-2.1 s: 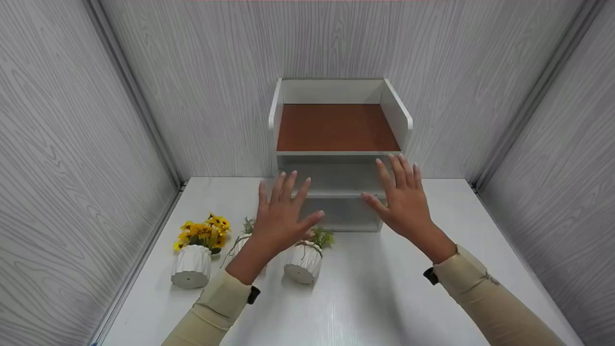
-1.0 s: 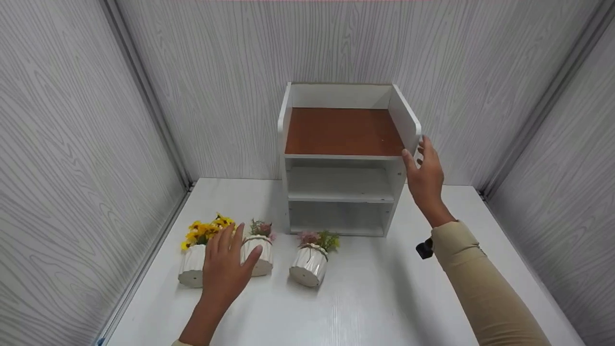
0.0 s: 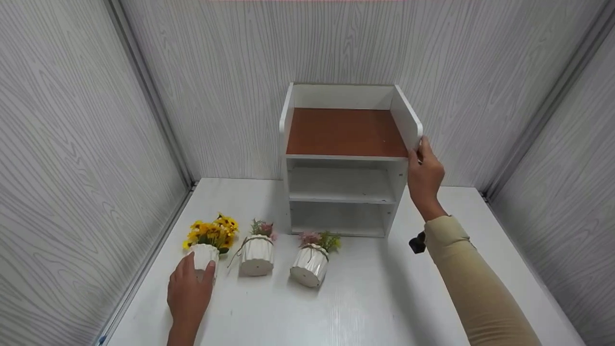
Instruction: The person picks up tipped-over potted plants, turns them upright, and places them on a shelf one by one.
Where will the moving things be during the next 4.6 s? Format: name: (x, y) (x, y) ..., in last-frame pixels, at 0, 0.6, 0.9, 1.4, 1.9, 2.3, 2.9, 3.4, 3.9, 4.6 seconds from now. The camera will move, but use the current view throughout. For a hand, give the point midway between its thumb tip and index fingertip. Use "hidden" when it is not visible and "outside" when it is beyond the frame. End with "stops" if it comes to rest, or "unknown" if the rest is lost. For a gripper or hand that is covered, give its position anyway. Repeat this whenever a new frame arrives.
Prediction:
white pot with yellow flowers: (204, 256) (203, 255) (203, 254) (204, 253) (207, 254) (199, 256) (194, 262) (192, 266) stops
left hand: (199, 252) (194, 258) (193, 260) (194, 258) (196, 260) (189, 266) (183, 274) stops

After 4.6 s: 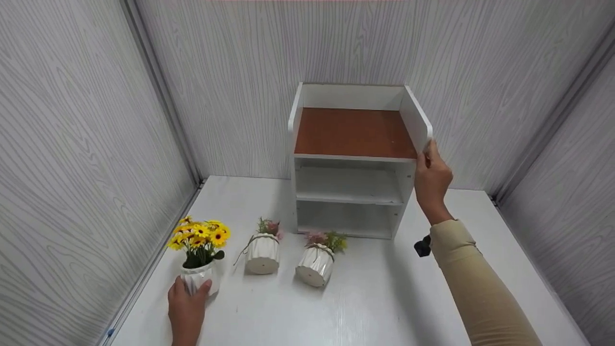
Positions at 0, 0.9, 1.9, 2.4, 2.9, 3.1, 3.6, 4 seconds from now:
white pot with yellow flowers: (200, 266) (207, 265) (216, 257) (215, 258) (215, 258) (213, 256) (211, 248) (225, 234)
left hand: (191, 272) (200, 269) (207, 254) (208, 251) (211, 249) (210, 250) (210, 241) (221, 229)

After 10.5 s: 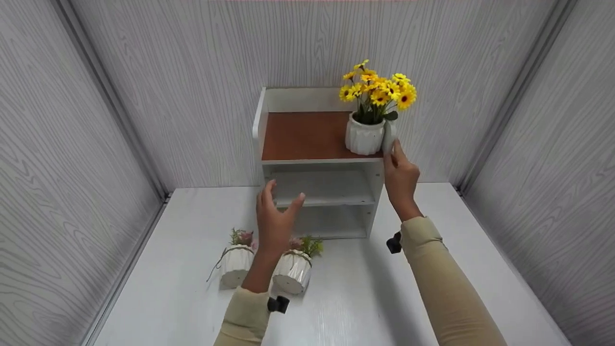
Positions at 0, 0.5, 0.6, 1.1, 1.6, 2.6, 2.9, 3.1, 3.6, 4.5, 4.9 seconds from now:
white pot with pink flowers and twine: (237, 260) (237, 260) (237, 260) (238, 259) (239, 259) (236, 264) (236, 265) (235, 266) (234, 273) (237, 274) (238, 270)
left hand: (285, 183) (244, 227) (241, 233) (233, 249) (234, 253) (227, 260) (227, 265) (227, 267) (225, 276) (228, 279) (230, 273)

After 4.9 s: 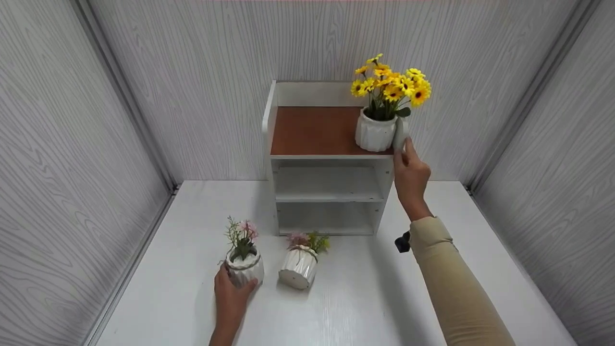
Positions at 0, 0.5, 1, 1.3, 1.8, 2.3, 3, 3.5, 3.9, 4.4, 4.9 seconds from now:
white pot with pink flowers and twine: (245, 263) (247, 261) (247, 261) (247, 261) (247, 261) (247, 261) (248, 259) (243, 258) (240, 252) (248, 241) (258, 227)
left hand: (236, 266) (240, 262) (235, 260) (238, 256) (242, 254) (242, 254) (243, 253) (240, 251) (236, 247) (242, 236) (253, 219)

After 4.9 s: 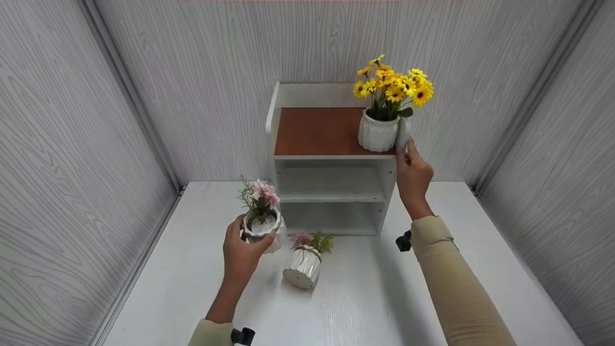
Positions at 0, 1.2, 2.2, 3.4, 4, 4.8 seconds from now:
white pot with pink flowers and twine: (262, 226) (314, 159) (338, 133) (342, 124) stops
left hand: (257, 218) (307, 151) (333, 121) (337, 111) (330, 110) (315, 155)

